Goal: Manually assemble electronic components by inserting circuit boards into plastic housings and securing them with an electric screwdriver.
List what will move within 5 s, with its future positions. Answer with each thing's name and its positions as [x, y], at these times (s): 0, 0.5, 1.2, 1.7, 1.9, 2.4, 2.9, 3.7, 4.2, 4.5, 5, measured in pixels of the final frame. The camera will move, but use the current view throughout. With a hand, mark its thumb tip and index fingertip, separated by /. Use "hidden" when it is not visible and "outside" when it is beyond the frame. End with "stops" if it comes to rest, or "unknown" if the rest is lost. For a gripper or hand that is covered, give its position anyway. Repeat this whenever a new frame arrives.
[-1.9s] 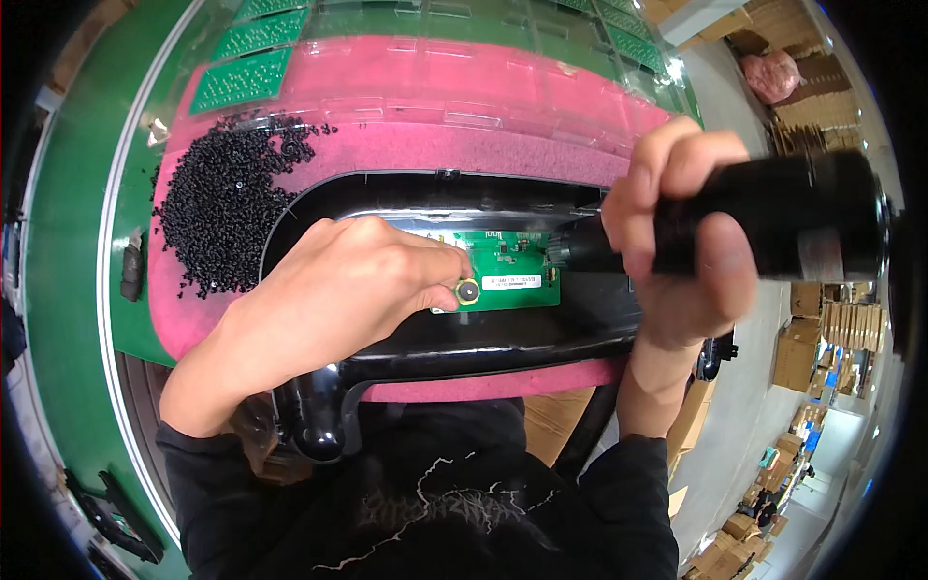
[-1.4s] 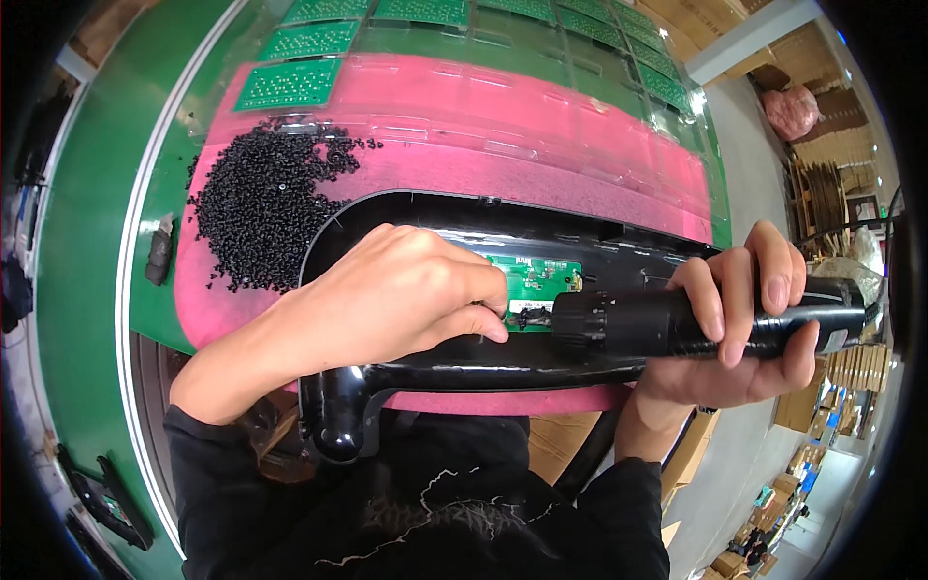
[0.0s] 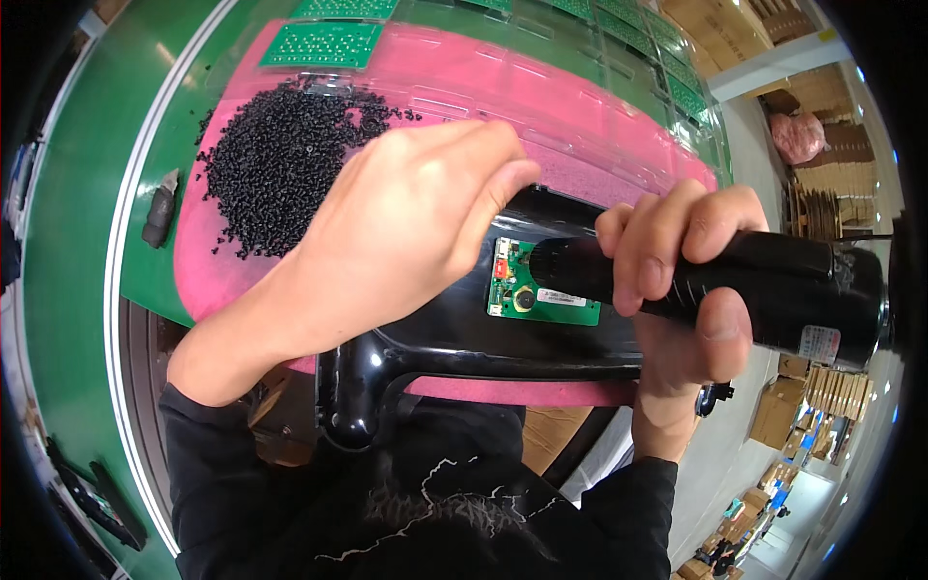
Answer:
black electric screwdriver: [703, 283] [710, 268] [675, 267] [715, 312] [710, 311] [717, 351] [701, 364] [717, 363] [722, 377] [757, 364] [738, 343]
left hand: [506, 168]/[491, 174] [490, 139]/[485, 140] [512, 171]/[497, 163] [510, 250]/[515, 220] [511, 258]/[517, 225] [524, 228]/[511, 214] [535, 225]/[520, 222] [519, 292]/[523, 274] [514, 293]/[528, 269] [506, 366]/[563, 205] [481, 193]/[515, 170]
right hand: [731, 304]/[704, 227] [664, 303]/[642, 202] [733, 280]/[727, 204] [821, 384]/[829, 335] [812, 385]/[824, 336] [774, 404]/[782, 329] [668, 428]/[709, 332] [811, 449]/[814, 380] [801, 462]/[812, 395] [826, 418]/[825, 357] [770, 373]/[770, 315]

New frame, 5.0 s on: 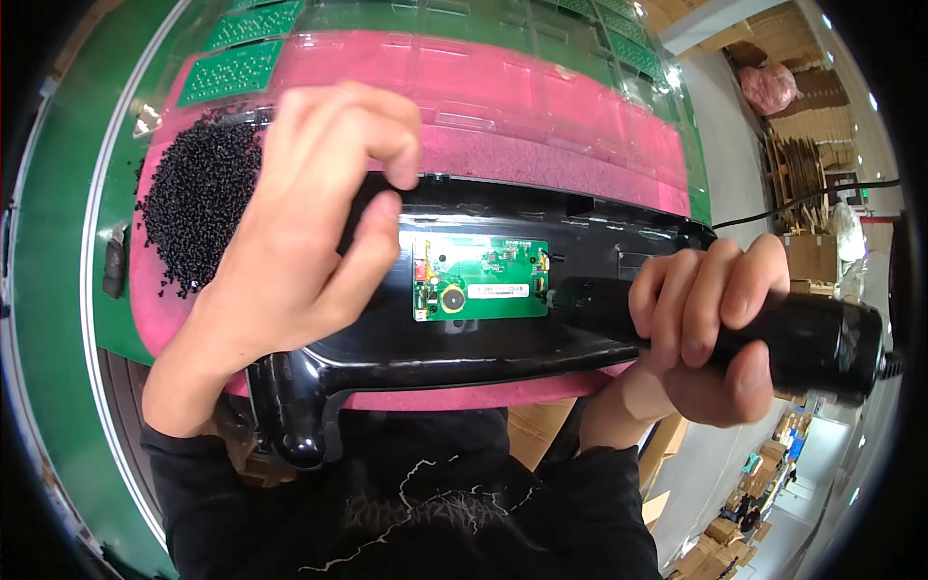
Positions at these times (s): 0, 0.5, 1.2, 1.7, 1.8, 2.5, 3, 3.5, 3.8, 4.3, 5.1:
black electric screwdriver: [710, 326] [699, 311] [697, 247] [656, 171] stops
black plastic housing with circuit board: [486, 297] [486, 297] [486, 297] [526, 309] [534, 310] [126, 312] [28, 242] [33, 357] stops
black plastic housing: hidden hidden hidden hidden hidden [536, 368] [576, 411] [584, 401] [574, 426] [652, 362] [503, 284]
left hand: [369, 200]/[390, 169] [440, 328]/[516, 169] [403, 218]/[457, 162] [381, 238]/[384, 210] [370, 251]/[368, 226] unknown
right hand: [748, 374]/[745, 293] [745, 349]/[730, 273] [768, 203]/[742, 179] [724, 391]/[735, 409] [699, 413]/[706, 431] [514, 394]/[515, 399] [508, 390]/[511, 392] [541, 389]/[542, 391] [611, 436]/[604, 441] [713, 431]/[715, 410] [659, 83]/[652, 37]

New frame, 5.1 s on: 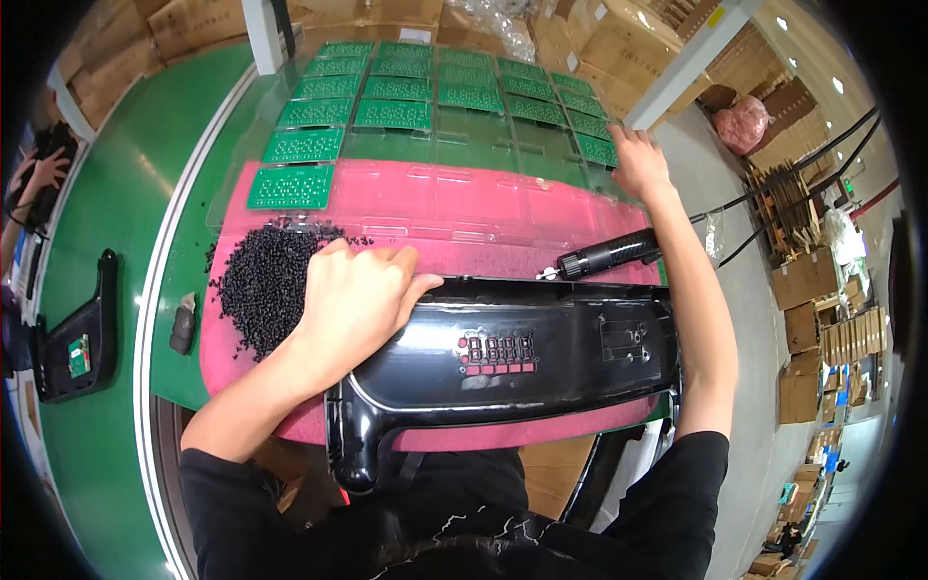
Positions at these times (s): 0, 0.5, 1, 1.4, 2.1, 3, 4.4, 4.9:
black electric screwdriver: [616, 252] [616, 252] [616, 252] [616, 252] [616, 252] [616, 252] [616, 252] [633, 227]
green circuit board: [597, 149] [599, 119] [528, 258] [505, 337] [489, 355] [483, 343] stops
left hand: [434, 283]/[391, 283] [412, 277]/[379, 269] [458, 313]/[447, 210] [443, 368]/[465, 285] [430, 387]/[441, 325] [420, 377]/[436, 311] [434, 356]/[435, 299] [322, 261]/[319, 243]
right hand: [622, 167]/[612, 128] [613, 146]/[606, 95] [524, 313]/[577, 174] [547, 323]/[567, 296] [550, 388]/[553, 334] [546, 370]/[545, 321] [597, 320]/[606, 270] [667, 207]/[692, 188]

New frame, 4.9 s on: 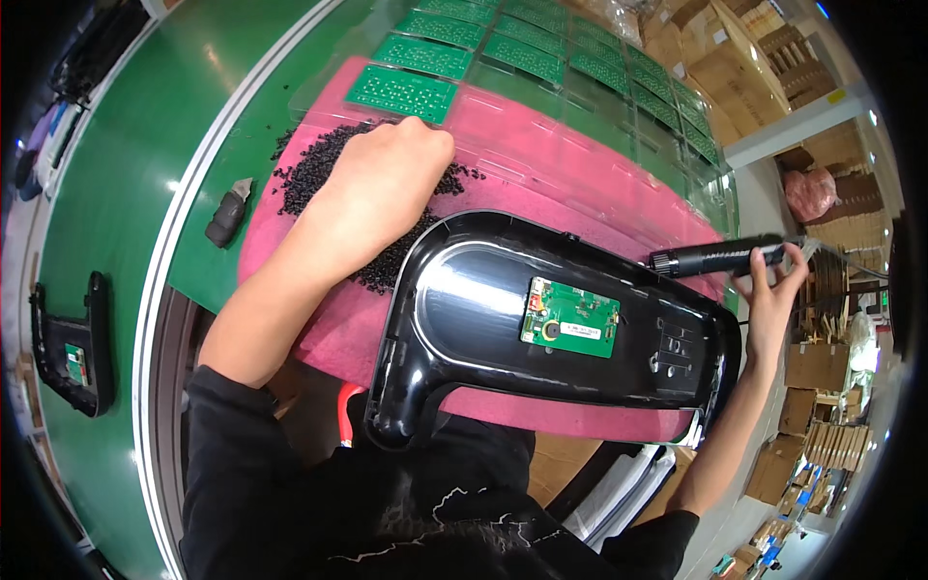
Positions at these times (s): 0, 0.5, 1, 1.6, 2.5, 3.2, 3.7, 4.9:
black electric screwdriver: [718, 258] [737, 266] [712, 333] [705, 356] [730, 362] [738, 341] [738, 305] [733, 308]
handful of small black screws: hidden hidden [586, 302] [567, 307] hidden hidden hidden hidden
left hand: [419, 182]/[422, 162] [492, 189]/[496, 174] [570, 289]/[569, 279] [546, 317]/[555, 291] [558, 282]/[566, 270] [528, 339]/[545, 325] [527, 332]/[541, 320] [558, 312]/[553, 305]
right hand: [756, 254]/[780, 245] [805, 270]/[788, 226] [793, 365]/[795, 305] [773, 413]/[792, 354] [796, 407]/[802, 350] [770, 343]/[768, 291] [755, 293]/[729, 226] [708, 303]/[727, 248]

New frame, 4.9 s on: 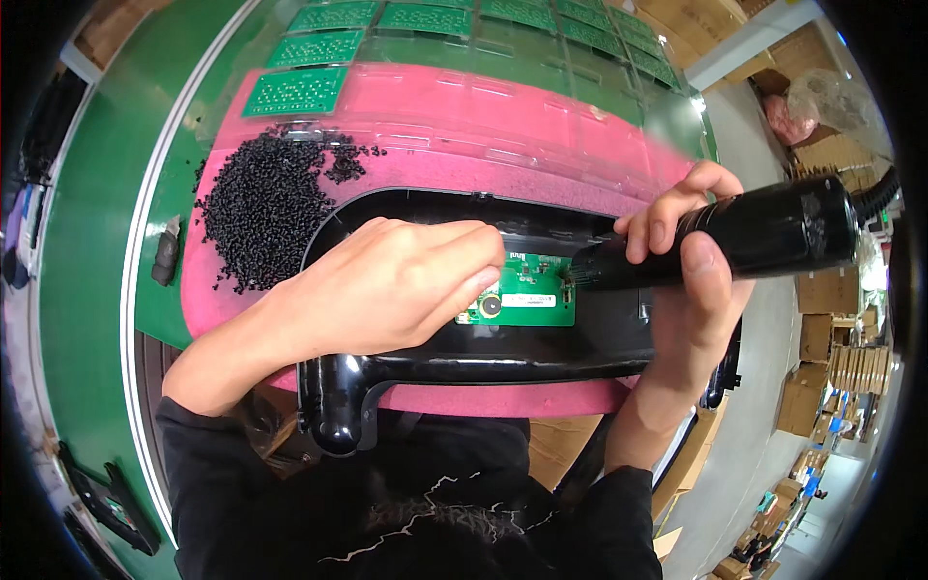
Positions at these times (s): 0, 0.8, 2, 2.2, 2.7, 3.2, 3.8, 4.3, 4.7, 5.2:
black electric screwdriver: [710, 239] [688, 327] [687, 294] [704, 250] [699, 205] [712, 317] [699, 332] [699, 293] [710, 326] [699, 357]
left hand: [484, 282]/[477, 276] [488, 315]/[487, 297] [460, 243]/[449, 238] [448, 258]/[446, 243] [456, 258]/[450, 240] [483, 292]/[485, 274] [457, 239]/[462, 226] [324, 137]/[345, 92] [462, 272]/[495, 234] [475, 373]/[542, 259]
right hand: [666, 238]/[684, 163] [784, 382]/[784, 312] [638, 348]/[682, 253] [580, 280]/[619, 195] [525, 256]/[561, 152] [813, 426]/[788, 291] [638, 468]/[650, 288] [529, 423]/[570, 250] [727, 499]/[714, 307] [798, 484]/[803, 334]

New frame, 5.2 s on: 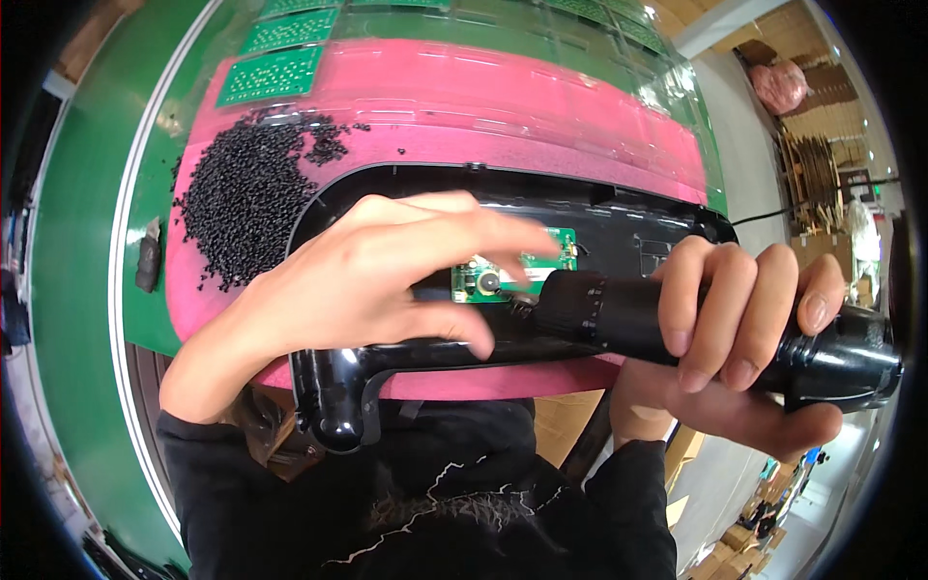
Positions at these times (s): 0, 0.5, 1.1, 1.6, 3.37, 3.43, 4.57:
black electric screwdriver: [703, 331] [733, 304] [728, 291] [697, 191] [658, 155] stops
black plastic housing: [510, 283] [510, 283] [510, 283] [510, 283] hidden [70, 103] [36, 301]
green circuit board: [515, 267] [515, 267] [515, 267] [515, 267] hidden hidden [44, 300]
left hand: [483, 357]/[551, 233] [415, 227]/[438, 202] [455, 258]/[485, 244] [461, 285]/[527, 206] unknown
right hand: [820, 464]/[825, 313] [760, 369]/[750, 264] [745, 346]/[715, 234] [778, 186]/[746, 165] [596, 420]/[604, 431] [595, 420]/[599, 435] [591, 430]/[600, 431]

